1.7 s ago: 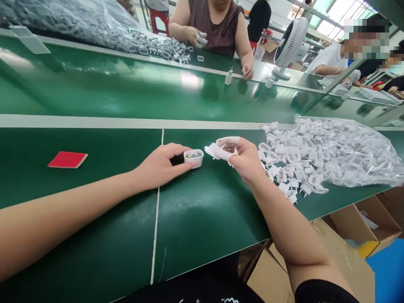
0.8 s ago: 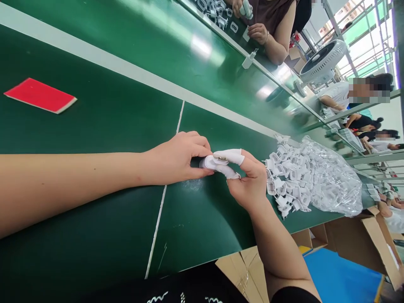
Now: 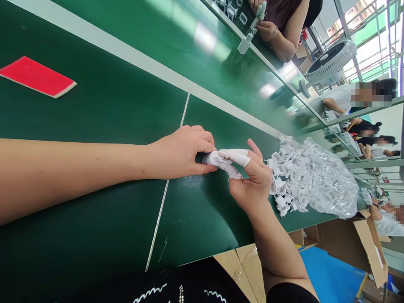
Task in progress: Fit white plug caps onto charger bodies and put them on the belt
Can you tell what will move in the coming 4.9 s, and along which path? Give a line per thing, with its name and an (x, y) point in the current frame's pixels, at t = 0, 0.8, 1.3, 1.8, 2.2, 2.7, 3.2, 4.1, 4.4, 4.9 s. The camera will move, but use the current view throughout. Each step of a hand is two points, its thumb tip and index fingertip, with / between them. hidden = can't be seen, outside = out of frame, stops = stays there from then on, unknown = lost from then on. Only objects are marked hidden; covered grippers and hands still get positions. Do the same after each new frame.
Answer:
white charger body: (207, 159) hidden hidden hidden (194, 164) (206, 158) (204, 158) (198, 171) (205, 162) (207, 157)
white two-pin plug cap: hidden hidden hidden hidden (207, 167) (218, 156) (214, 155) (202, 180) (212, 165) (215, 157)
small red card: (38, 77) (38, 77) (69, 89) (129, 94) (209, 100) (214, 157) (216, 183) (244, 164) (237, 163) (228, 163)
right hand: (230, 161)/(218, 155) (112, 105)/(61, 93) (52, 63)/(87, 75) unknown

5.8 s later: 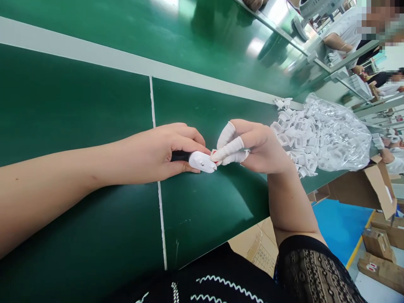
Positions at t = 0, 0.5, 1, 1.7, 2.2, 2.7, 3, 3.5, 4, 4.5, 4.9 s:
white charger body: (196, 160) (204, 151) (205, 153) (179, 33) outside hidden hidden hidden hidden hidden hidden
white two-pin plug cap: (205, 163) (225, 152) (227, 155) (149, 17) outside hidden hidden hidden hidden hidden hidden
small red card: (216, 157) (226, 160) (230, 139) (215, 122) (216, 128) (220, 129) (223, 126) (216, 131) stops
left hand: (207, 167)/(209, 165) (208, 158)/(203, 154) (204, 159)/(205, 153) (161, 62)/(148, 51) outside (204, 101)/(203, 76) (224, 133)/(228, 121) (219, 138)/(216, 129) (221, 138)/(217, 130) (221, 139)/(217, 129) (223, 143)/(219, 128)
right hand: (223, 159)/(218, 161) (231, 171)/(230, 167) (232, 139)/(229, 143) (218, 131)/(214, 133) (215, 135)/(212, 134) (219, 131)/(215, 119) (228, 122)/(225, 115) (220, 126)/(215, 121) (220, 126)/(215, 121) stops

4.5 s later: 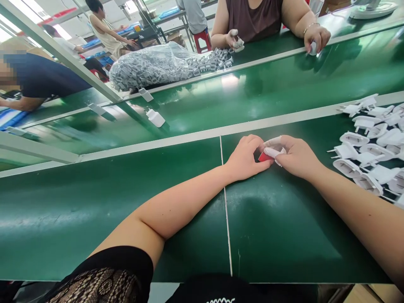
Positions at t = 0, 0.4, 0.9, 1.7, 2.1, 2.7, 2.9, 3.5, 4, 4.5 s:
small red card: (264, 157) (265, 157) (267, 151) (264, 144) (263, 141) (262, 142) (263, 146) (257, 142) (222, 124) (125, 173)
left hand: (270, 163)/(263, 155) (273, 166)/(265, 155) (271, 160)/(271, 144) (269, 149)/(259, 148) (272, 143)/(261, 147) (264, 142)/(257, 138) (263, 141)/(259, 135) (265, 147)/(259, 143) (217, 126)/(216, 125) (122, 169)/(120, 168)
right hand: (266, 152)/(263, 149) (268, 151)/(264, 147) (270, 144)/(269, 140) (268, 150)/(265, 147) (267, 154)/(264, 145) (268, 151)/(265, 146) (265, 145)/(266, 143) (266, 149)/(261, 144) (268, 151)/(260, 146) (271, 151)/(263, 145)

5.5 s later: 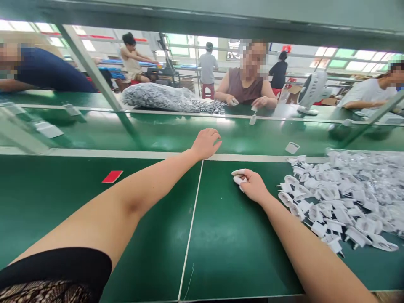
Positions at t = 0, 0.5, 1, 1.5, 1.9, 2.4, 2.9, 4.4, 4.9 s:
white charger body: (292, 148) (292, 148) (292, 148) (292, 148) (237, 149) (242, 183) (217, 185) (209, 184) (208, 183)
left hand: (220, 143)/(220, 142) (224, 146)/(222, 145) (222, 145)/(220, 149) (224, 147)/(221, 150) (232, 157)/(231, 140) (239, 184)/(235, 177) (221, 202)/(223, 186) (219, 196)/(222, 191) (219, 195)/(222, 188)
right hand: (235, 179)/(231, 175) (234, 180)/(229, 178) (237, 177)/(236, 176) (271, 152)/(278, 143) (244, 158)/(242, 150) (271, 166)/(269, 160) (285, 163)/(284, 158) (226, 177)/(227, 174) (225, 180)/(226, 177)

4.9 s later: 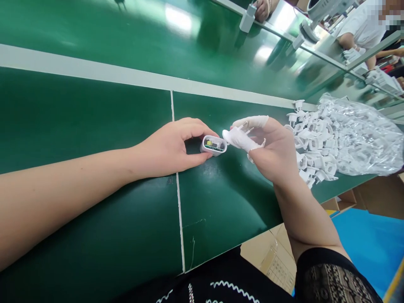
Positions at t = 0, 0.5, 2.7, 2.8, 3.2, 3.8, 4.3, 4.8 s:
small red card: hidden hidden hidden outside (225, 118) (214, 142) (201, 145) (201, 147)
white charger body: (214, 145) (204, 145) hidden (196, 157) (201, 149) (206, 156) stops
white two-pin plug cap: (232, 137) (212, 144) hidden hidden (216, 149) (221, 159) stops
right hand: (234, 135)/(235, 129) (217, 142)/(210, 132) (12, 93)/outside (17, 61)/(5, 61) (231, 122)/(240, 118) (221, 156)/(224, 147) (205, 141)/(201, 146) (213, 135)/(206, 141)

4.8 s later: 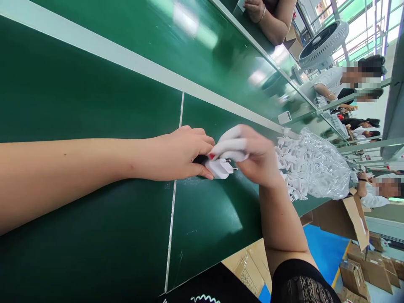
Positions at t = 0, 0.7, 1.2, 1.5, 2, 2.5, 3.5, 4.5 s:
small red card: (211, 157) (227, 162) (230, 142) (234, 141) stops
white charger body: (212, 167) (213, 169) (326, 135) (270, 38) hidden hidden hidden hidden
white two-pin plug cap: (223, 169) (225, 172) hidden (279, 12) hidden hidden hidden hidden
white charger body: (285, 118) (285, 118) (285, 118) (285, 118) (285, 118) (270, 103) (217, 170) (213, 169)
white two-pin plug cap: hidden hidden hidden hidden (275, 128) (282, 126) (223, 166) (221, 164)
left hand: (216, 176)/(213, 172) (216, 179)/(215, 174) (225, 132)/(213, 117) (185, 40)/(163, 29) (233, 70)/(228, 43) (260, 106)/(254, 100) (230, 179)/(222, 167) (225, 176)/(218, 169)
right hand: (229, 148)/(219, 152) (231, 157)/(225, 165) (234, 147)/(231, 142) (272, 142)/(276, 136) (275, 130)/(274, 120) (283, 134)/(285, 121) (235, 165)/(222, 161) (237, 166)/(224, 158)

